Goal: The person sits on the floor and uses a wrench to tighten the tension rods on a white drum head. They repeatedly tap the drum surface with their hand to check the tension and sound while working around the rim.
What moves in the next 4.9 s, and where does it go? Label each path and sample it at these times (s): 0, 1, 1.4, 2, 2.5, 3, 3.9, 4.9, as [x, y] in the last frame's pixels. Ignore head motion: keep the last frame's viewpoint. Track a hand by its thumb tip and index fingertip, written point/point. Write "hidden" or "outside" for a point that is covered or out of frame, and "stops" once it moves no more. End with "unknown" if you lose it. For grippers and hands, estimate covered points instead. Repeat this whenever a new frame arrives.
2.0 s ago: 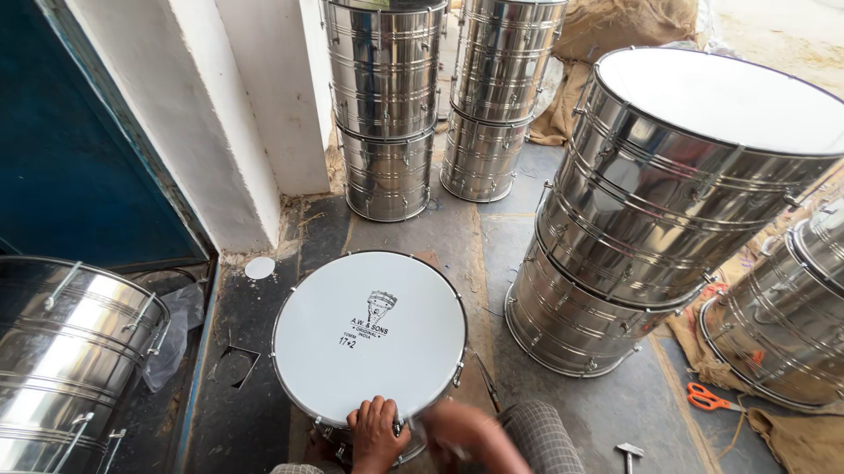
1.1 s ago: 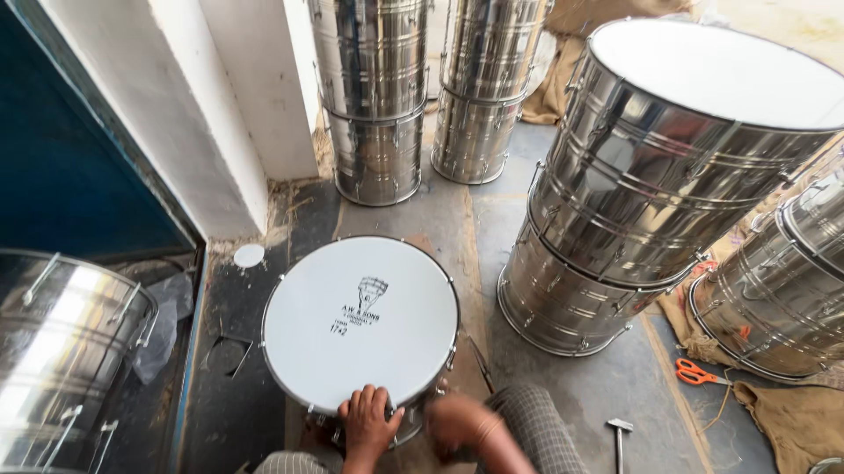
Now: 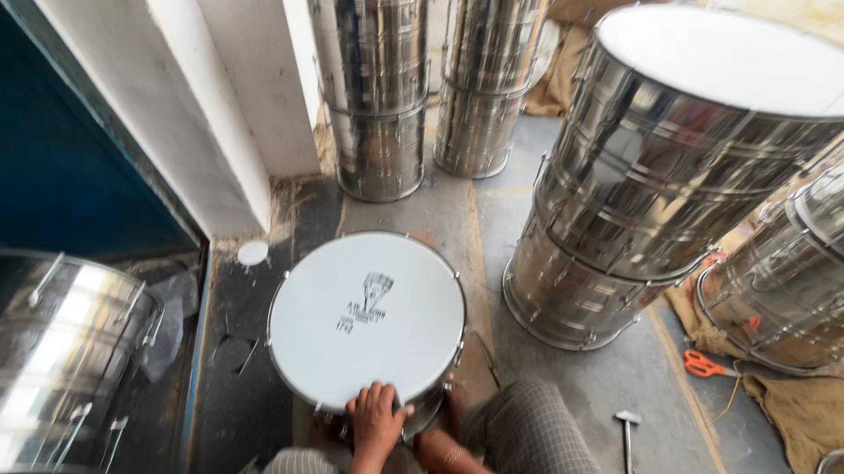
steel drum with white printed head: [367, 327] [367, 296] [369, 304] [370, 308] [384, 315] [375, 307] [366, 303] [376, 318]
left hand: [411, 408]/[392, 392] [411, 394]/[392, 386] [408, 393]/[391, 386] [414, 402]/[395, 394] [422, 405]/[407, 393] [418, 399]/[401, 388] [409, 399]/[393, 393] [351, 396]/[327, 397]
right hand: [415, 458]/[419, 453] [393, 417]/[389, 416] [428, 424]/[429, 421] [375, 429]/[376, 422] [439, 419]/[430, 405] [422, 444]/[420, 447] [412, 434]/[414, 430] [460, 330]/[467, 331]

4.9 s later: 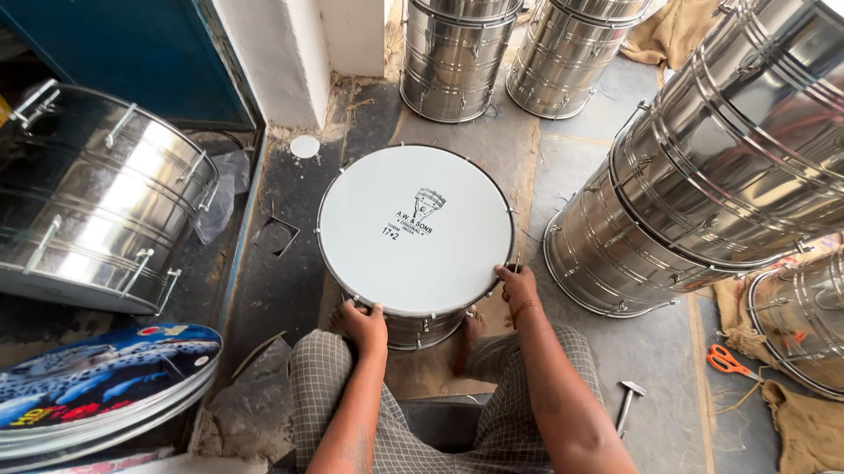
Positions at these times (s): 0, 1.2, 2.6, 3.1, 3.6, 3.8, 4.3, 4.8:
steel drum with white printed head: [415, 237] [420, 219] stops
left hand: [379, 304]/[356, 300] [430, 332]/[414, 270] [437, 318]/[426, 306] stops
right hand: [496, 266]/[503, 269] [425, 349]/[418, 361] [399, 337]/[396, 337] [441, 346]/[436, 338] [410, 354]/[405, 357] [396, 340]/[393, 341] [437, 340]/[438, 337] [415, 350]/[409, 358]

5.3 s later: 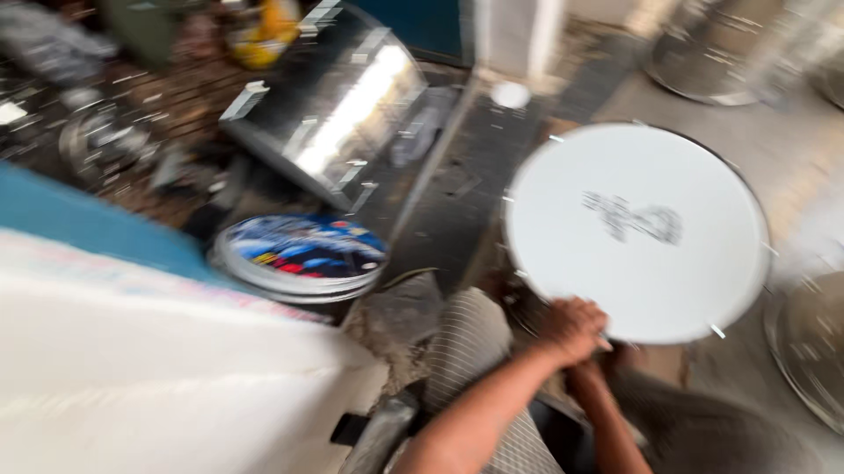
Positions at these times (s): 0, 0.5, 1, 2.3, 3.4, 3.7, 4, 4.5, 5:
steel drum with white printed head: [636, 234] [611, 229] [613, 217] stops
left hand: [604, 345]/[596, 327] [594, 337]/[583, 320] [599, 329]/[591, 312] stops
right hand: [556, 346]/[556, 347] [578, 364]/[578, 366] [540, 355]/[538, 354] [535, 338]/[533, 335] [557, 355]/[549, 358] [535, 339]/[534, 334] [541, 333]/[545, 334] [565, 359]/[567, 353] [550, 328]/[544, 325]

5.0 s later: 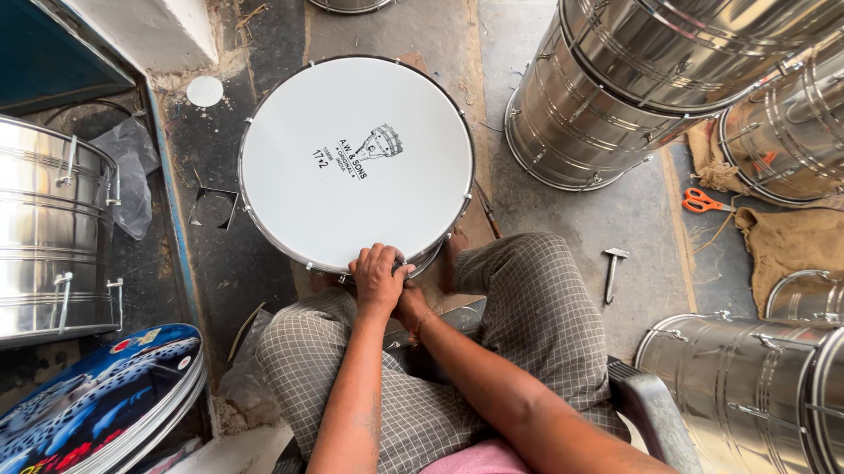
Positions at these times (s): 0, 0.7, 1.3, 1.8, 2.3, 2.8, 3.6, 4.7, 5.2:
small metal wrench: hidden [407, 278] [433, 242] [461, 202] [473, 181] [440, 246] hidden [402, 287] hidden
left hand: [413, 268]/[399, 261] [315, 256]/[294, 262] [336, 264]/[304, 272] [348, 266]/[334, 270] [346, 264]/[333, 267] [305, 242]/[279, 240] [401, 265]/[385, 257] stops
right hand: [392, 283]/[387, 282] [398, 302]/[403, 295] [434, 283]/[432, 278] [449, 219]/[456, 215] [463, 181]/[476, 179] [429, 260]/[435, 262] [377, 286]/[373, 285] [399, 293]/[397, 300] [384, 287]/[385, 283]

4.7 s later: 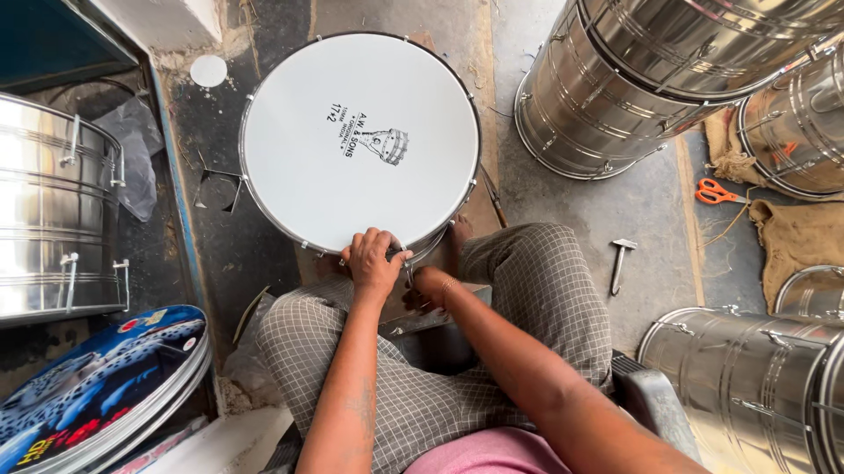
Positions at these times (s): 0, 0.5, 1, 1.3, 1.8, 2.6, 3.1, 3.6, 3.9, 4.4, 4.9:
right hand: [406, 283]/[404, 291] [392, 277]/[392, 273] [422, 282]/[424, 287] [391, 274]/[386, 277] [426, 265]/[428, 262] [389, 272]/[388, 273] [432, 286]/[433, 286] [386, 266]/[383, 266] [419, 266]/[418, 264] [415, 277]/[410, 285] [392, 274]/[394, 269]

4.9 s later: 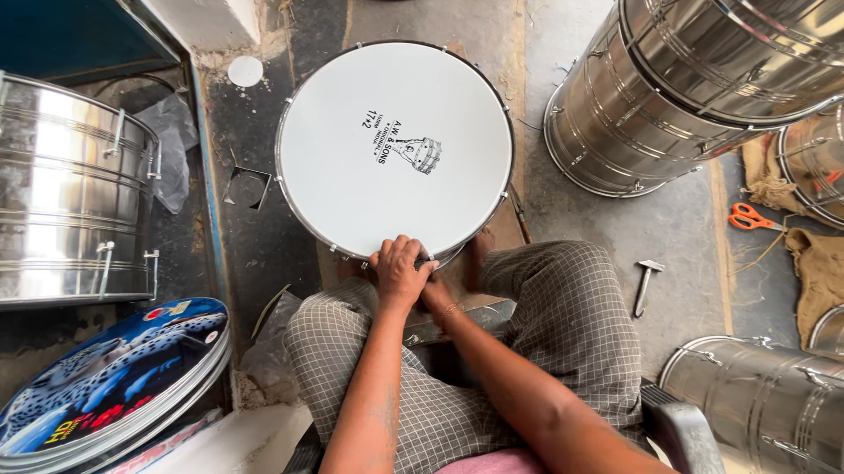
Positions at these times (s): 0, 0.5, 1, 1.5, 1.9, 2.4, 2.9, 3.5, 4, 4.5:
right hand: [413, 283]/[415, 278] [453, 294]/[451, 292] [413, 275]/[409, 276] [451, 272]/[451, 267] [435, 292]/[433, 296] [417, 285]/[420, 282] [450, 281]/[452, 279] [411, 278]/[405, 278] [448, 272]/[447, 270] [429, 285]/[422, 293]

